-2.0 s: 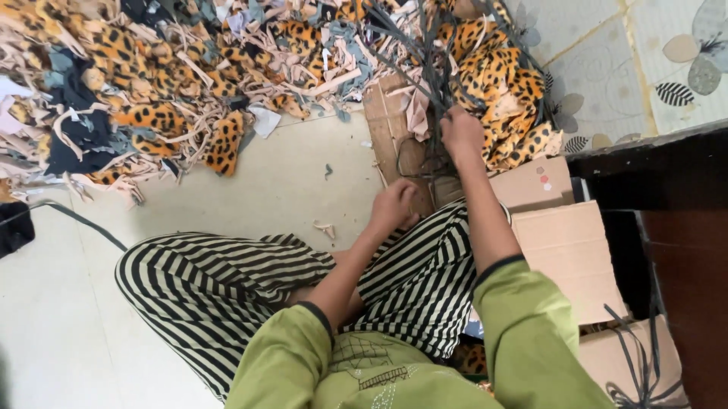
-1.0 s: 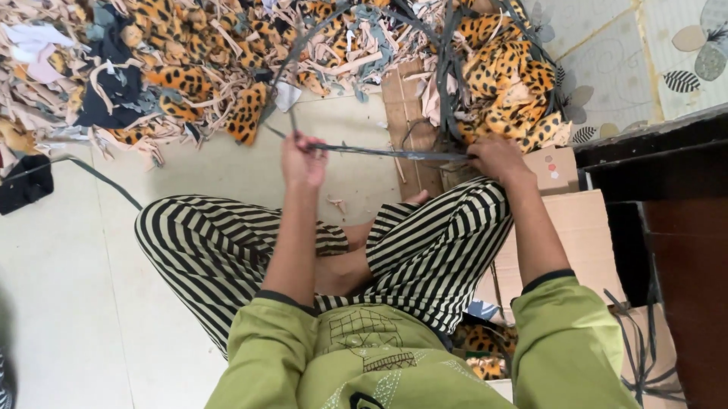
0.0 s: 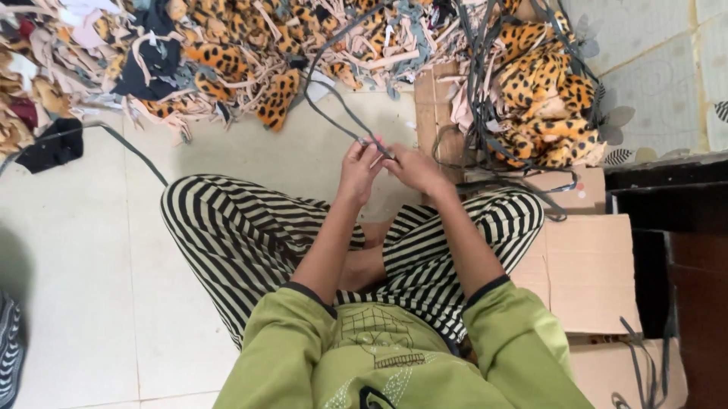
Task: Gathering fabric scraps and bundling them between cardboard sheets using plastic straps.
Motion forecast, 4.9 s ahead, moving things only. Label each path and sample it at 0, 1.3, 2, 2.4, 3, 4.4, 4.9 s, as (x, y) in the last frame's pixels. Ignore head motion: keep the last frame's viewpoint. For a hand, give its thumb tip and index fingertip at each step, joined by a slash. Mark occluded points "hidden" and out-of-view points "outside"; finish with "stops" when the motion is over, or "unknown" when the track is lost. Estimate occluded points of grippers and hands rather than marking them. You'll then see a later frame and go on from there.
long dark gray plastic strap: (381, 151) (379, 96) (359, 82) (359, 82) (359, 82) (406, 94) (414, 117)
long dark gray plastic strap: (364, 130) (409, 85) (391, 132) (399, 182) (355, 163) (316, 143) (318, 161)
left hand: (376, 143)/(378, 137) (384, 126)/(375, 102) (393, 190)/(390, 208) (392, 218)/(392, 233) (339, 144)/(333, 147) (308, 133)/(310, 138) (304, 148)/(301, 143)
right hand: (383, 161)/(387, 152) (404, 85)/(405, 101) (415, 11)/(400, 15) outside (450, 164)/(453, 172) (518, 130)/(519, 142) (567, 115)/(577, 131)

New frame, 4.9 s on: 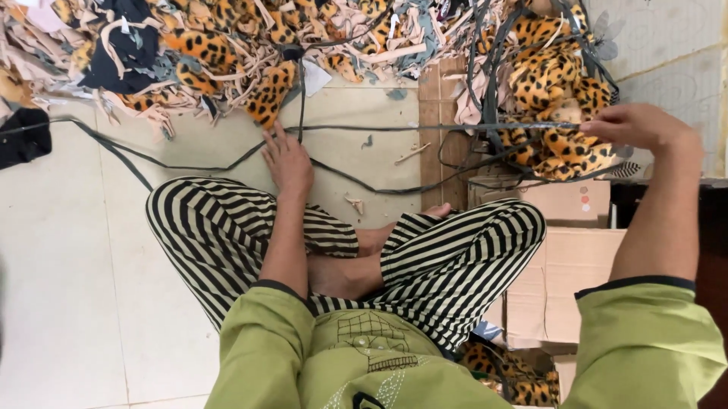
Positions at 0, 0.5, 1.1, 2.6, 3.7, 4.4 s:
long dark gray plastic strap: (421, 127) (432, 109) (382, 141) (382, 141) (379, 140) (399, 137)
long dark gray plastic strap: (313, 160) (314, 160) (346, 171) (359, 177) (366, 172) (370, 190)
left hand: (298, 147)/(294, 140) (299, 144)/(297, 141) (346, 117)/(354, 124) (356, 185)/(370, 200) (357, 211)/(368, 186) (348, 165)/(346, 137)

